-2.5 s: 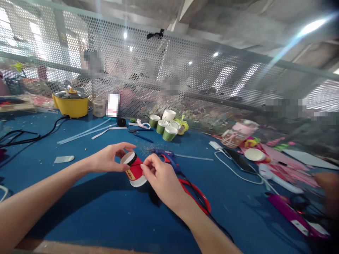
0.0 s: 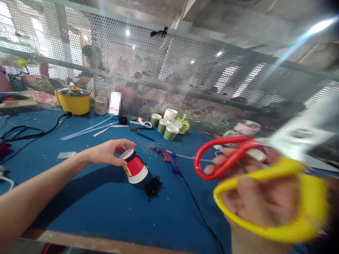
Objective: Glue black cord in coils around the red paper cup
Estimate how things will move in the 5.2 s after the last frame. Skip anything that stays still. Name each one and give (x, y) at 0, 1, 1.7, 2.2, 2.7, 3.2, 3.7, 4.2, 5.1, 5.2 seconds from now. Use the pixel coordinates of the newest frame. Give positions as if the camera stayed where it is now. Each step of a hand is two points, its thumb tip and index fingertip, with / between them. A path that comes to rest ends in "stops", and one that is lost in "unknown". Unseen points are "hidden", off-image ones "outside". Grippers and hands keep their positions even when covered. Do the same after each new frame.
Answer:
red paper cup: (135, 167) (135, 168) (135, 172) (135, 173) (136, 174) (135, 175) (136, 173) (137, 173) (133, 150) (134, 150)
black cord bundle: (153, 187) (153, 187) (152, 188) (152, 185) hidden hidden hidden hidden (146, 194) (148, 190)
left hand: (126, 164)/(136, 147) (126, 166)/(137, 148) (122, 169)/(140, 154) (123, 170)/(140, 154) (125, 172)/(142, 156) (134, 175)/(141, 157) (135, 175)/(142, 153) (134, 168)/(142, 154) (129, 152)/(133, 137) (130, 152)/(133, 136)

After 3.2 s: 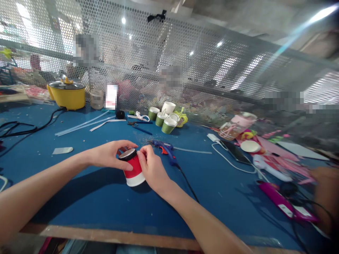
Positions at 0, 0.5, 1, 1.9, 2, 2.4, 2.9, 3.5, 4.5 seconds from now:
red paper cup: (133, 168) (134, 166) (135, 166) (131, 143) (131, 143) (139, 150) (135, 154) (133, 150) (133, 152)
blue hot glue gun: (166, 148) (166, 148) (166, 148) (166, 148) (166, 148) (165, 147) (163, 131) (158, 147) (158, 150)
left hand: (132, 168)/(139, 150) (132, 168)/(140, 146) (132, 161)/(139, 147) (127, 145)/(130, 130) (127, 146)/(130, 129) (129, 150)/(135, 133) (128, 153)/(135, 138) (125, 148)/(130, 133) (125, 150)/(132, 135)
right hand: (139, 152)/(140, 156) (140, 153)/(141, 157) (140, 153)/(141, 157) (136, 164)/(135, 165) (148, 151)/(146, 152) (168, 155)/(167, 154) (160, 141)/(162, 141) (152, 156)/(153, 161) (152, 158)/(157, 167)

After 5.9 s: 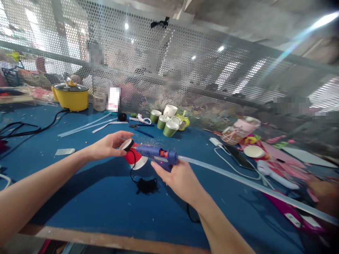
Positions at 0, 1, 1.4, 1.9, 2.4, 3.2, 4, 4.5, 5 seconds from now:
red paper cup: (135, 155) (135, 156) (134, 156) (135, 158) (134, 164) (139, 172) stops
blue hot glue gun: (159, 155) (165, 147) (160, 143) (147, 151) stops
black cord bundle: (147, 186) (147, 186) (147, 186) (147, 186) (147, 186) (158, 184) hidden hidden hidden
left hand: (128, 153)/(133, 137) (127, 157)/(135, 138) (126, 155)/(133, 136) (128, 156)/(135, 138) (130, 161)/(139, 142) (132, 167)/(142, 149) (132, 170)/(144, 149) (131, 171)/(144, 151) (135, 169)/(145, 152)
right hand: (154, 163)/(156, 170) (156, 154)/(160, 164) (157, 145)/(158, 155) (150, 150)/(154, 153) (142, 159)/(146, 164) (146, 157)/(146, 162) (147, 154)/(147, 160) stops

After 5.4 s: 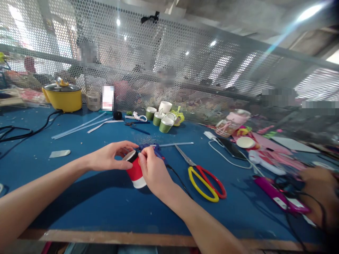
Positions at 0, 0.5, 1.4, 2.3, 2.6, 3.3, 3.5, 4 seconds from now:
red paper cup: (136, 170) (134, 171) (134, 167) (133, 159) (134, 164) (134, 161) (133, 159) (133, 158)
blue hot glue gun: (155, 150) (155, 150) (155, 150) (153, 149) (154, 145) (164, 141) (164, 147) (158, 153)
left hand: (133, 165)/(139, 150) (131, 163)/(138, 150) (129, 160)/(136, 147) (126, 155)/(132, 140) (126, 159)/(134, 143) (126, 156)/(132, 141) (126, 155)/(131, 140) (127, 153)/(131, 139)
right hand: (141, 154)/(141, 157) (139, 156)/(137, 160) (140, 155)/(144, 161) (157, 156)/(158, 158) (157, 152)/(157, 150) (158, 154)/(154, 156) (156, 158)/(157, 162) (153, 159)/(151, 162)

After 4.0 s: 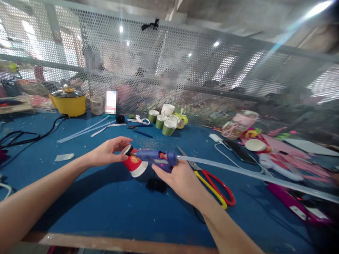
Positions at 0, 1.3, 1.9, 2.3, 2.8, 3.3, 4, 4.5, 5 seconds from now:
red paper cup: (135, 162) (135, 163) (135, 164) (135, 164) (135, 164) (135, 165) (135, 166) (136, 168) (139, 173)
blue hot glue gun: (159, 157) (162, 154) (160, 159) (159, 159) (163, 154) (166, 146) (152, 147) stops
left hand: (128, 157)/(132, 143) (126, 160)/(134, 145) (127, 159)/(133, 144) (127, 159)/(133, 143) (126, 161)/(134, 146) (126, 162)/(133, 144) (126, 163)/(134, 146) (127, 166)/(136, 147) (130, 169)/(139, 151)
right hand: (154, 164)/(152, 166) (157, 161)/(157, 161) (155, 163)/(151, 163) (153, 165)/(149, 164) (157, 160)/(162, 167) (160, 154)/(164, 157) (153, 148)/(157, 154) (143, 158)/(145, 162) (145, 157)/(147, 162)

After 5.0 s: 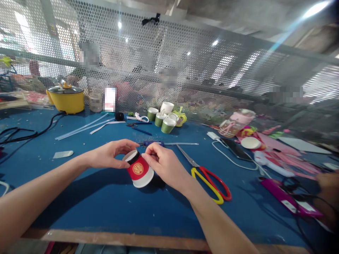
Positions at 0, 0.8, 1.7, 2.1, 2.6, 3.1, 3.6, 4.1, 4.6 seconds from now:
red paper cup: (139, 169) (140, 170) (138, 171) (138, 169) (136, 170) (135, 171) (138, 168) (137, 166) (135, 162)
blue hot glue gun: (153, 143) (153, 143) (153, 143) (153, 143) (153, 143) (153, 143) (153, 143) (158, 146) (168, 132)
black cord bundle: (159, 181) (160, 182) hidden hidden hidden hidden (166, 174) (164, 202) (164, 202)
left hand: (130, 166)/(139, 148) (130, 169)/(140, 150) (128, 169)/(140, 151) (128, 169)/(140, 149) (131, 165)/(140, 149) (129, 164)/(140, 149) (126, 165)/(139, 147) (124, 164)/(138, 146) (125, 159)/(134, 142)
right hand: (145, 153)/(147, 159) (143, 155)/(145, 159) (142, 153)/(144, 159) (144, 152)/(146, 159) (140, 156)/(140, 162) (139, 157)/(139, 162) (161, 145)/(163, 158) (161, 153)/(164, 153) (164, 143)/(166, 141)

